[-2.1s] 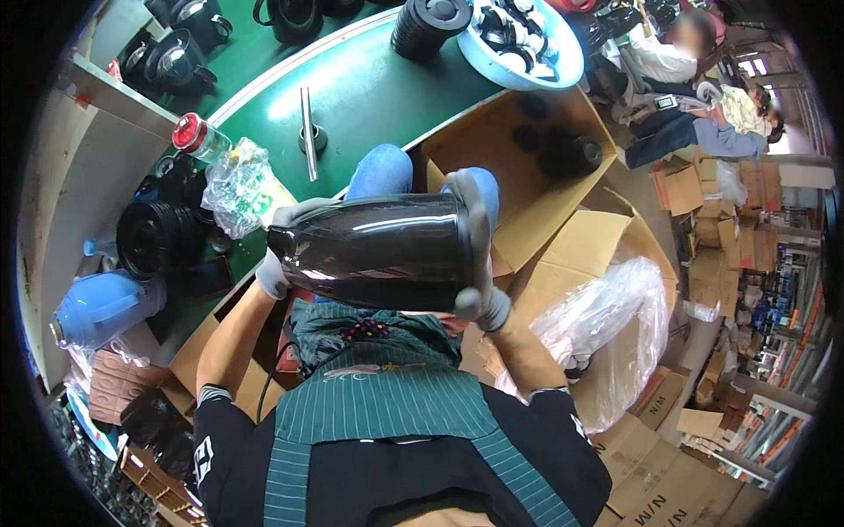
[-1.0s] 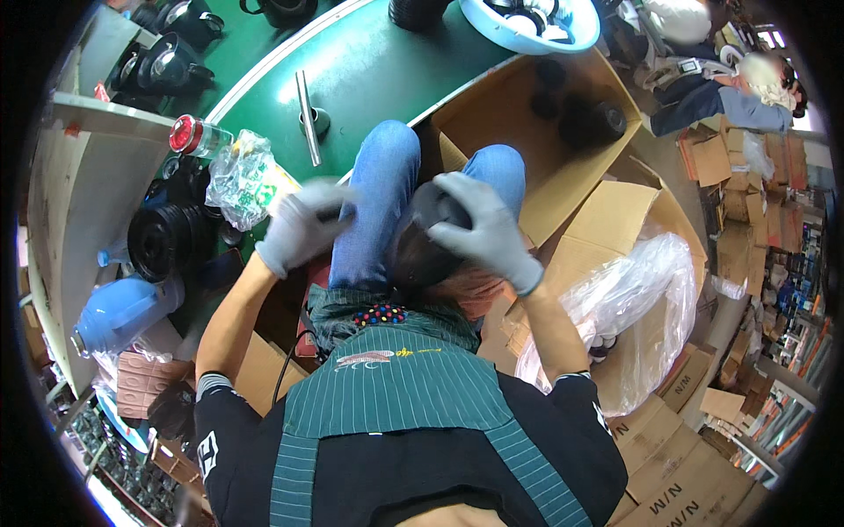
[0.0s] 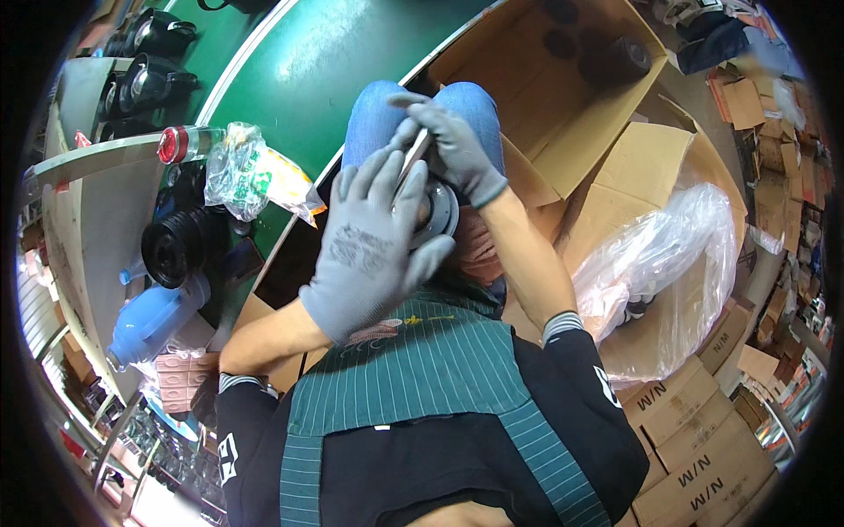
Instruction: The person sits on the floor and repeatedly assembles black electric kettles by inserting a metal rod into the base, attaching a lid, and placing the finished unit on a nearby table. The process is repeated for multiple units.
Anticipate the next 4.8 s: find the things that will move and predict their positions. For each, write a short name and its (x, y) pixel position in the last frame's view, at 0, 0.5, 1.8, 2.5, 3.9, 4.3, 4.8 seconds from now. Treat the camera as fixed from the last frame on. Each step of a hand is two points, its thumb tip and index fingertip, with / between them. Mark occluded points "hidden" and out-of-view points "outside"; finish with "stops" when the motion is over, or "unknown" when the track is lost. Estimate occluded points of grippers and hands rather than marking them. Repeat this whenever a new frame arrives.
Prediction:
black kettle (first): (425, 224) (425, 224) (425, 224) (407, 258) outside outside outside
metal T-handle wrench: (409, 171) (399, 238) (413, 186) (294, 102) stops
black kettle (second): (161, 34) (161, 34) (161, 34) (161, 34) (161, 34) (159, 28) outside
left hand: (438, 243)/(419, 163) (345, 168)/(380, 175) (441, 101)/(444, 114) (306, 104)/(308, 127) outside (170, 11)/(162, 9) (132, 23)/(131, 6)
right hand: (415, 108)/(388, 103) (493, 214)/(476, 242) (405, 290)/(389, 223) (425, 309)/(429, 234) (404, 50)/(355, 57) (406, 57)/(357, 59) (334, 69)/(317, 56)

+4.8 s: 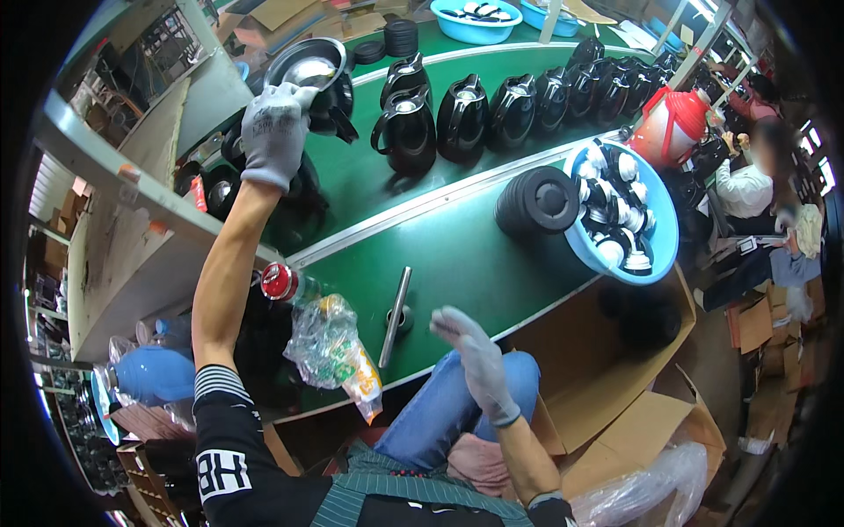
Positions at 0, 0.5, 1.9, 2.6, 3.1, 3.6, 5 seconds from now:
black kettle (second): (315, 87) (424, 384) (411, 376) (442, 431) (463, 432) (480, 446) (459, 467)
round black kettle base cap: (550, 200) (550, 200) (477, 379) (513, 466) (543, 468) (546, 450) (536, 508)
left hand: (301, 116)/(310, 95) (386, 415)/(410, 408) (380, 377)/(398, 357) (395, 402)/(415, 382) (390, 375)/(412, 369) (416, 419)/(428, 389) (402, 417)/(414, 386)
right hand: (462, 340)/(447, 308) (434, 417)/(445, 402) (454, 428)/(475, 335) (477, 508)/(525, 440) (515, 489)/(544, 424) (546, 450)/(536, 403) (507, 512)/(552, 449)

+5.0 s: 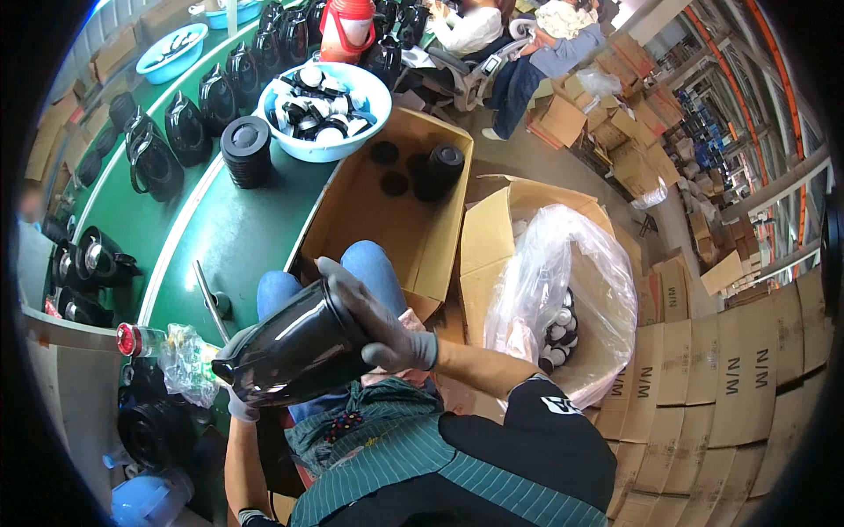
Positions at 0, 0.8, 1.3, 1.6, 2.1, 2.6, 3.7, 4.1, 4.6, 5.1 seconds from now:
metal T-handle wrench: (214, 303) (214, 303) (214, 303) (210, 303) (302, 311) (308, 337) (346, 354) (335, 346) (318, 372) (314, 357)
black kettle (second): (295, 348) (307, 351) (333, 352) (335, 352) (342, 386) stops
round black kettle base cap: (347, 316) (361, 307) (326, 334) (326, 333) (328, 369) stops
left hand: (253, 358)/(246, 331) (254, 358)/(254, 335) (261, 360)/(253, 334) (225, 305)/(209, 299) (289, 333)/(296, 301) (336, 357)/(292, 304) (347, 281)/(344, 307) (361, 268)/(366, 276) (293, 350)/(278, 349) (319, 361)/(300, 375)
right hand: (355, 349)/(328, 270) (365, 286)/(335, 271) (355, 346)/(308, 310) (349, 355)/(316, 289) (356, 268)/(328, 250) (294, 286)/(274, 288) (385, 432)/(394, 411) (328, 434)/(326, 424) (321, 261)/(266, 287) (322, 256)/(268, 275)

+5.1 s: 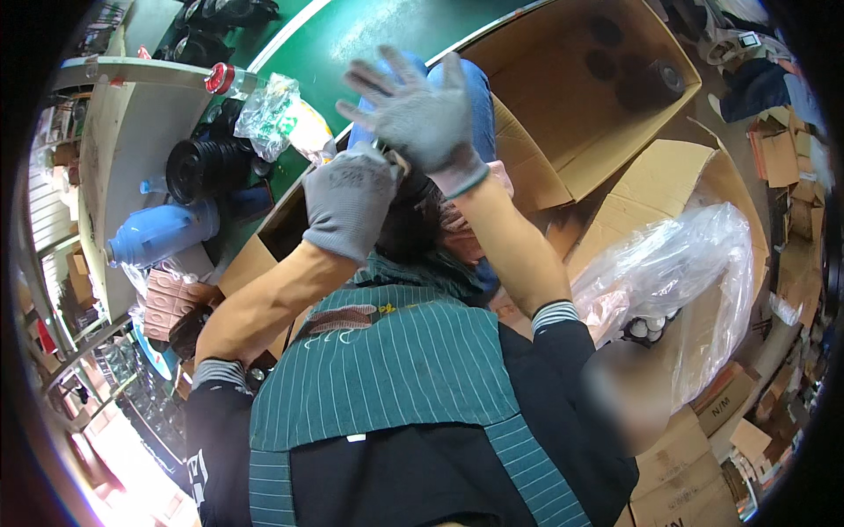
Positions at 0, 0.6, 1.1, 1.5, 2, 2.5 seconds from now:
metal T-handle wrench: (393, 158) (382, 152) (390, 171) (384, 157) (389, 142) (389, 122)
black kettle (second): (409, 215) (409, 215) (409, 215) (409, 215) (409, 215) (398, 184)
left hand: (395, 165)/(365, 168) (391, 179)/(351, 181) (382, 177)/(354, 191) (382, 168)/(353, 176) (407, 174)/(362, 154) (405, 162)/(373, 155)
right hand: (469, 57)/(393, 50) (401, 87)/(388, 86) (468, 104)/(476, 139) (449, 81)/(450, 108) (425, 71)/(412, 91) (372, 218)/(451, 135)

